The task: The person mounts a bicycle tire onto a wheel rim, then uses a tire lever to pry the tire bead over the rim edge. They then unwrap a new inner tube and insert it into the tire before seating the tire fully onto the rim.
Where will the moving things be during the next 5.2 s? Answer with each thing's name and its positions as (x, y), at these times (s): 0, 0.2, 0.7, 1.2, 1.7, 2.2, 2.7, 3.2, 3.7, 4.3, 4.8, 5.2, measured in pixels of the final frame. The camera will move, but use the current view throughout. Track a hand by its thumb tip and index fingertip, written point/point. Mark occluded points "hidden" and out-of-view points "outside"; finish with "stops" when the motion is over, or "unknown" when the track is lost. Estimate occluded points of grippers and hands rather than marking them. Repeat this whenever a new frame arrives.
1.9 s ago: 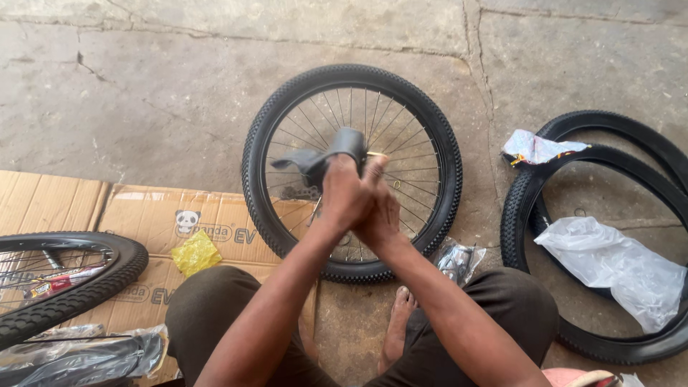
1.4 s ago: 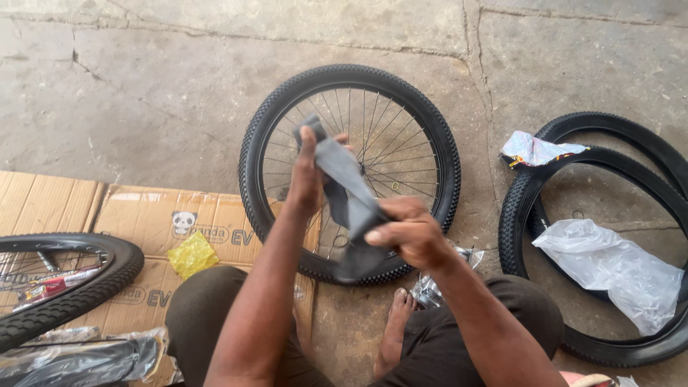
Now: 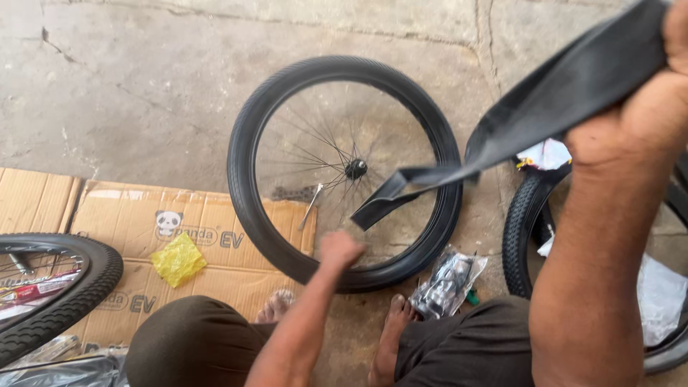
spoked bicycle wheel with black tire: (348, 172) (349, 172) (351, 170) (355, 179) (352, 174) (348, 150) (348, 164) stops
flat dark gray inner tube: (511, 129) (445, 128) (351, 169) (367, 190) (406, 205) (400, 190) (400, 208) (399, 213) (397, 214) (395, 219) (394, 219) (399, 206)
left hand: (368, 245)/(349, 244) (392, 256)/(380, 246) (274, 260)/(285, 221) (280, 272)/(290, 259) (292, 272)/(320, 254) (295, 249)/(304, 237) (298, 270)/(297, 262) (308, 272)/(307, 268) (311, 272)/(311, 265) (313, 274)/(310, 267) (310, 270)/(311, 263) (310, 266)/(319, 252)
right hand: (674, 16)/(631, 26) (518, 36)/(515, 31) (305, 249)/(301, 241) (322, 257)/(328, 250) (331, 281)/(324, 275) (341, 256)/(334, 253) (328, 272)/(323, 269) (325, 267)/(331, 269) (317, 263)/(331, 265) (335, 284)/(323, 278) (332, 266)/(326, 261) (340, 243)/(334, 231)

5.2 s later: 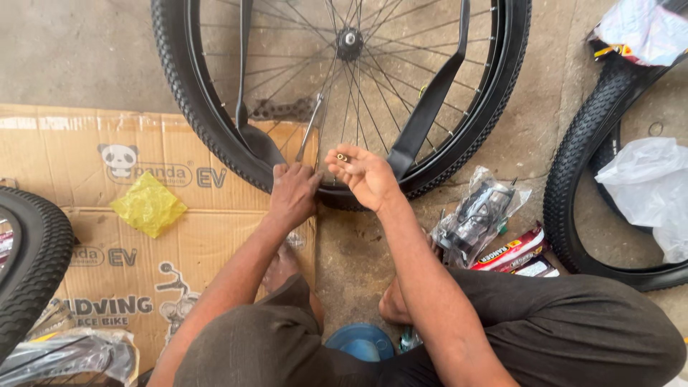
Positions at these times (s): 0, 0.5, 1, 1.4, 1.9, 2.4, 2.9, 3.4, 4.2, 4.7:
flat dark gray inner tube: (425, 113) (429, 106) (429, 107) (426, 110) (432, 103) stops
small metal valve nut: (342, 158) (347, 161) (345, 161) (340, 170) (329, 165) hidden hidden hidden hidden hidden
left hand: (312, 192)/(321, 175) (313, 193)/(317, 183) (314, 189)/(316, 182) (315, 187)/(317, 181) (312, 184)/(317, 177) (312, 183)/(320, 164) (308, 183)/(321, 154) stops
right hand: (347, 165)/(339, 150) (352, 163)/(341, 150) (344, 161)/(342, 155) (339, 159)/(334, 158) (330, 172)/(328, 167) (327, 170)/(328, 168) (326, 169)/(330, 170) (331, 174)/(326, 169) (337, 171)/(332, 170) (339, 172)/(330, 168)

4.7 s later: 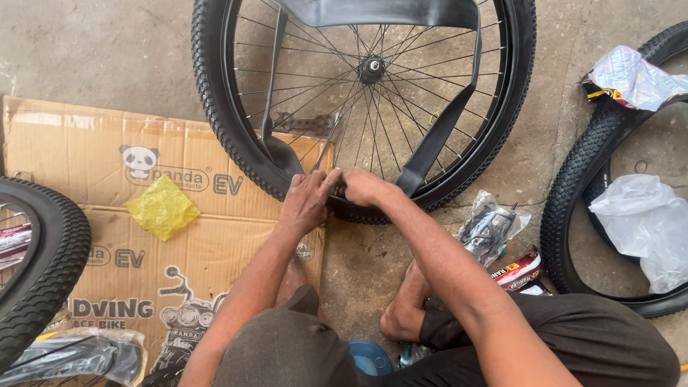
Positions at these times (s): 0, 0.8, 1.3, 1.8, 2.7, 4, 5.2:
left hand: (325, 202)/(337, 167) (323, 201)/(336, 167) (325, 203)/(337, 166) (325, 202)/(331, 182) (323, 203)/(326, 196) (326, 197)/(328, 194) (325, 204)/(333, 183)
right hand: (348, 188)/(339, 184) (338, 187)/(343, 186) (340, 181)/(332, 172) (346, 179)/(335, 161) (339, 180)/(334, 168) (335, 179)/(333, 166) (345, 171)/(343, 164)

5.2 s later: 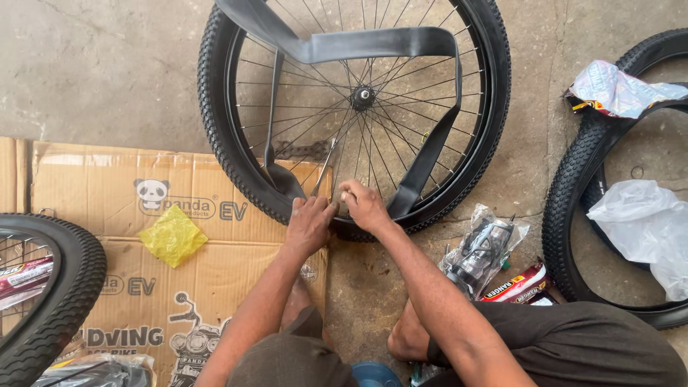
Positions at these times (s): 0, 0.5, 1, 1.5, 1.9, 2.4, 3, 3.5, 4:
left hand: (327, 227)/(334, 206) (329, 227)/(330, 208) (332, 230)/(327, 214) (331, 230)/(329, 212) (332, 232)/(328, 214) (332, 235)/(328, 213) (334, 234)/(328, 214) (321, 231)/(320, 211) (295, 228)/(302, 204)
right hand: (345, 193)/(343, 188) (339, 204)/(343, 201) (341, 206)/(338, 206) (335, 208)/(335, 206) (336, 210)/(337, 207) (336, 208)/(339, 206) (338, 208)/(341, 208) (334, 202)/(334, 199) (339, 211)/(332, 202)

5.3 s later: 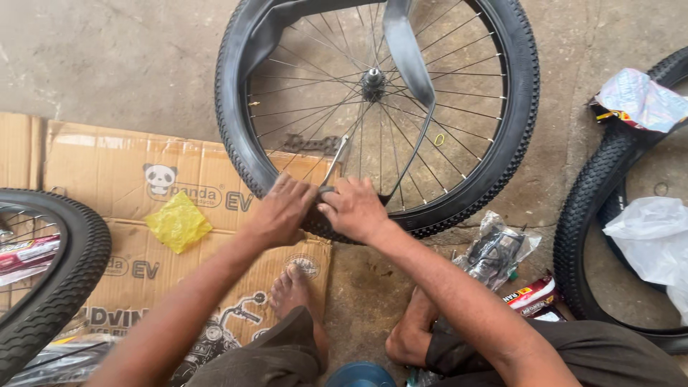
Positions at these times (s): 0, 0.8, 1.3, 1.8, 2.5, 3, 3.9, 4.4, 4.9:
flat dark gray inner tube: (417, 86) (394, 99) (400, 100) (403, 99) (407, 145) (404, 125) (401, 112) (370, 115) (500, 84)
left hand: (294, 221)/(304, 190) (281, 205)/(287, 194) (280, 181)/(283, 172) (314, 220)/(314, 212) (289, 214)/(305, 181) (288, 216)/(308, 179) (314, 211)/(315, 210) (297, 227)/(310, 189) (299, 231)/(310, 176)
right hand: (325, 213)/(327, 203) (332, 219)/(323, 219) (346, 222)/(345, 223) (349, 214)/(342, 209) (405, 133)/(406, 139) (352, 192)/(338, 180) (349, 190)/(350, 182) (371, 120)/(374, 105) outside

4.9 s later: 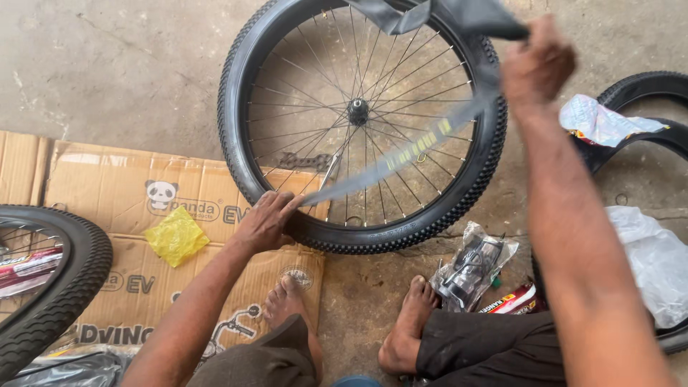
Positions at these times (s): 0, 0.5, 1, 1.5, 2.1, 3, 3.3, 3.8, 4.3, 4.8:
flat dark gray inner tube: (468, 108) (442, 130) (439, 161) (454, 171) (455, 186) (438, 160) (442, 147) (429, 176) stops
left hand: (293, 244)/(303, 192) (265, 223)/(277, 186) (262, 201)/(263, 193) (275, 206)/(275, 202) (275, 212)/(283, 197) (289, 224)/(288, 218) (286, 212)/(290, 206) (282, 232)/(305, 196) (285, 221)/(290, 215) (298, 234)/(297, 231)
right hand: (518, 40)/(524, 30) (336, 183)/(312, 170) (343, 230)/(320, 227) (323, 247)/(327, 241) (340, 216)/(337, 209) (317, 244)/(317, 233) (345, 229)/(341, 217) (340, 218)/(326, 208) (329, 234)/(320, 229) (318, 246)/(320, 239)

